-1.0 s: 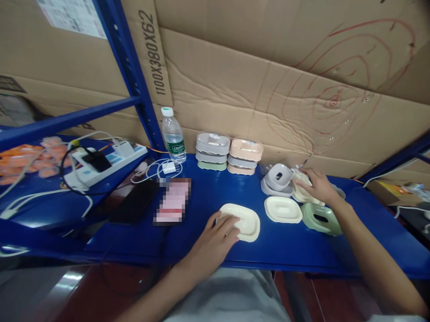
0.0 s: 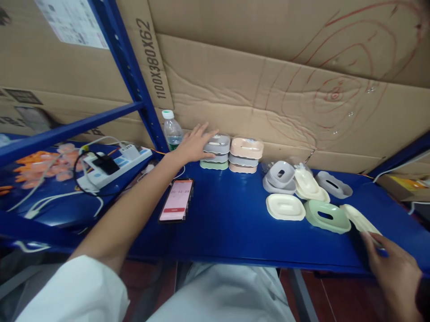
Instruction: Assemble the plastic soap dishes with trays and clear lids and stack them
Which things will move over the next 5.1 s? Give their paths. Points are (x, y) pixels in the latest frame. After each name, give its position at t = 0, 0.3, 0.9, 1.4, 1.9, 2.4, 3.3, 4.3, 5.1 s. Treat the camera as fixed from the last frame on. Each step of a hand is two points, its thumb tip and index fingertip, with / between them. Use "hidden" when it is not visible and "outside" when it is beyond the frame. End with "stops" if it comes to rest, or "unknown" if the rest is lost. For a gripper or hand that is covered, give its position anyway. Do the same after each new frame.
cream soap tray: (361, 222) (352, 214) (346, 212) stops
clear plastic lid: (217, 140) (215, 136) (238, 216) (317, 189) stops
gray soap dish: (217, 148) (215, 143) (238, 225) (238, 227) (237, 219) (301, 175) (307, 165) stops
cream soap tray: hidden hidden hidden (238, 227) (238, 225) (238, 223) (272, 180) (282, 176) (282, 176)
clear plastic lid: (247, 144) (247, 144) (247, 144) (247, 144) (247, 144) (247, 144) (247, 144) (244, 143) (234, 211)
peach soap dish: (247, 150) (247, 150) (247, 150) (247, 150) (247, 150) (247, 150) (247, 150) (244, 149) (232, 221)
left hand: (215, 154)/(217, 130) (213, 149)/(213, 132) (228, 237)/(239, 220) (229, 242)/(238, 238) (230, 232)/(238, 231) (233, 242)/(241, 231) (231, 240)/(241, 221) (230, 242)/(241, 228) (231, 240)/(221, 204)
right hand: (362, 236)/(365, 222) (355, 230)/(367, 215) (249, 238)/(245, 213) (318, 204)/(313, 190) (242, 239)/(230, 220) (304, 188)/(302, 178) (284, 193)/(277, 182) (249, 156)/(247, 136) (249, 231)/(236, 207)

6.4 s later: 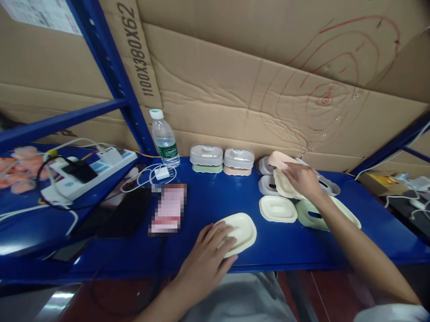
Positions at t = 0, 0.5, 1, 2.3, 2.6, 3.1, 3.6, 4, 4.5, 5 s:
cream soap tray: (234, 234) (236, 234) (307, 179) (302, 183) stops
clear plastic lid: (239, 155) (239, 155) (239, 155) (237, 155) (232, 216) (250, 199) (286, 159) stops
gray soap dish: (239, 162) (239, 162) (239, 162) (237, 162) (232, 222) (237, 226) (238, 227) (233, 219) (319, 156) (347, 195)
cream soap tray: hidden hidden hidden hidden hidden (237, 231) (241, 243) (239, 239) (237, 233) (239, 232)
left hand: (233, 252)/(238, 245) (231, 258)/(237, 248) (228, 251)/(237, 233) (228, 256)/(238, 241) (223, 243)/(221, 219) (225, 244)/(226, 218) (229, 250)/(239, 240) (221, 243)/(231, 230) (237, 256)/(241, 242) (232, 251)/(238, 248)
right hand: (283, 169)/(282, 163) (247, 256)/(236, 244) (313, 192)/(306, 185) (242, 169)/(238, 151) (243, 237)/(231, 210) (258, 220)/(251, 196) (283, 166)/(286, 154) (268, 202)/(259, 186) (319, 171)/(320, 161) (350, 204)/(349, 203)

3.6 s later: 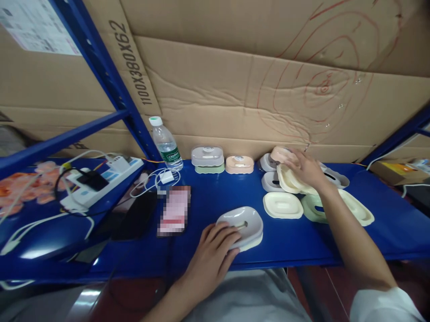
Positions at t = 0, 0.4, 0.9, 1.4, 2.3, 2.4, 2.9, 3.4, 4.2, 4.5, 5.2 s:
gray soap dish: (241, 225) (234, 218) (319, 148) (356, 187) (338, 184) hidden hidden hidden hidden hidden hidden
cream soap tray: (245, 241) (241, 237) (240, 232) (243, 230) (298, 188) (339, 178) (339, 176) (329, 163) (307, 168) stops
clear plastic lid: (239, 160) (239, 160) (239, 160) (239, 160) (239, 160) (239, 160) (239, 160) (239, 160) (237, 161) (238, 165) (238, 190)
peach soap dish: (239, 166) (239, 166) (239, 166) (239, 166) (239, 166) (239, 166) (239, 166) (239, 166) (235, 167) (237, 171) (239, 226)
left hand: (233, 248)/(243, 238) (225, 242)/(233, 228) (241, 254)/(244, 240) (237, 249)/(242, 246) (228, 250)/(234, 238) (229, 248)/(235, 238) (230, 246)/(237, 237) (230, 246)/(237, 237) (232, 248)/(239, 240) (233, 250)/(240, 242) (236, 246)/(241, 229)
right hand: (285, 161)/(287, 149) (268, 199)/(259, 183) (321, 164)/(321, 154) (360, 196)/(359, 195) (312, 213)/(304, 201) (344, 195)/(345, 184) (339, 183)/(340, 179) (333, 169)/(332, 170) (230, 167)/(226, 163) (243, 176)/(232, 167) (247, 199)/(237, 190)

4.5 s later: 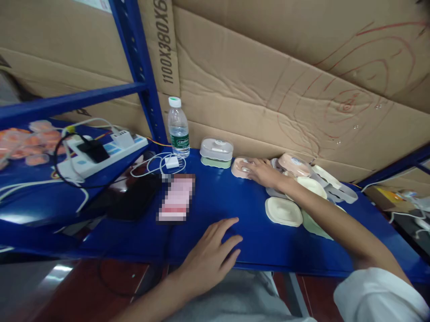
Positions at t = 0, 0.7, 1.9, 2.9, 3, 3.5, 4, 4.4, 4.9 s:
clear plastic lid: (245, 165) (245, 189) (251, 188) (252, 190) (250, 192) (266, 180) (347, 200) (341, 211) (350, 214)
peach soap dish: (245, 170) (241, 225) (316, 164) (319, 167) stops
left hand: (235, 248)/(242, 241) (238, 245)/(245, 228) (237, 244)/(243, 235) (238, 246)/(242, 239) (237, 246)/(243, 238) (237, 246)/(244, 239) (237, 245)/(244, 238) (237, 245)/(246, 238) (237, 251)/(247, 243)
right hand: (250, 176)/(241, 165) (253, 200)/(244, 189) (324, 168)/(322, 163) (259, 197)/(251, 187) (257, 197)/(250, 188) (270, 198)/(267, 180) (354, 204)/(353, 199) (349, 224)/(346, 217) (248, 262)/(237, 245)

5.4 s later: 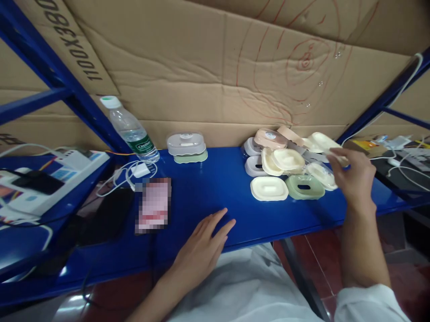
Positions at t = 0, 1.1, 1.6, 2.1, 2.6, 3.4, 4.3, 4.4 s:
cream soap tray: (328, 148) (316, 146) stops
clear plastic lid: (185, 140) (184, 141) (209, 181) (218, 203) (217, 181) stops
gray soap dish: (186, 147) (184, 148) (209, 187) (218, 212) (216, 213) (261, 139) (302, 135) (302, 136)
left hand: (220, 237)/(234, 221) (219, 239)/(233, 229) (215, 230)/(220, 212) (214, 226)/(219, 207) (219, 230)/(224, 225) (221, 232)/(225, 218) stops
right hand: (328, 156)/(330, 150) (189, 157)/(179, 138) (220, 195)/(208, 180) (220, 207)/(212, 195) (225, 190)/(220, 180) (261, 155)/(260, 145) (318, 132)/(315, 127) (318, 129)/(312, 124)

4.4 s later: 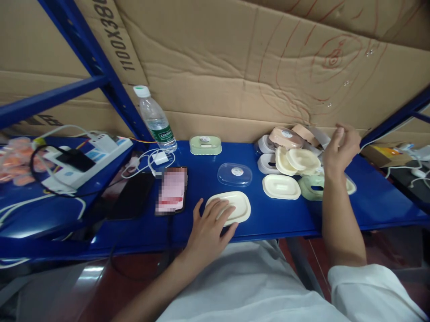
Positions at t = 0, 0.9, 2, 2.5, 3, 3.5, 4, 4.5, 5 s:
cream soap tray: (228, 207) (228, 204) (232, 211) (370, 179) (367, 181) (363, 184) stops
clear plastic lid: (205, 141) (205, 141) (205, 141) (205, 141) (205, 141) (203, 141) (230, 172) (236, 170) (236, 170)
green soap dish: (206, 146) (206, 146) (206, 146) (206, 146) (206, 146) (202, 146) (230, 193) (227, 199) (347, 184)
cream soap tray: hidden hidden hidden hidden hidden hidden (230, 194) (227, 213) (232, 206)
left hand: (233, 220)/(235, 210) (228, 218)/(236, 211) (233, 225)/(231, 225) (235, 225)/(239, 215) (236, 225)/(239, 220) (235, 227)/(238, 223) (232, 220)/(236, 212) (224, 217)/(230, 206) (231, 221)/(237, 216)
right hand: (339, 130)/(332, 125) (238, 187)/(234, 171) (244, 240)/(230, 223) (372, 185)/(375, 180) (352, 168)/(349, 164) (206, 154)/(201, 138) (240, 184)/(230, 171) (229, 211)/(221, 200) (339, 205)/(347, 188)

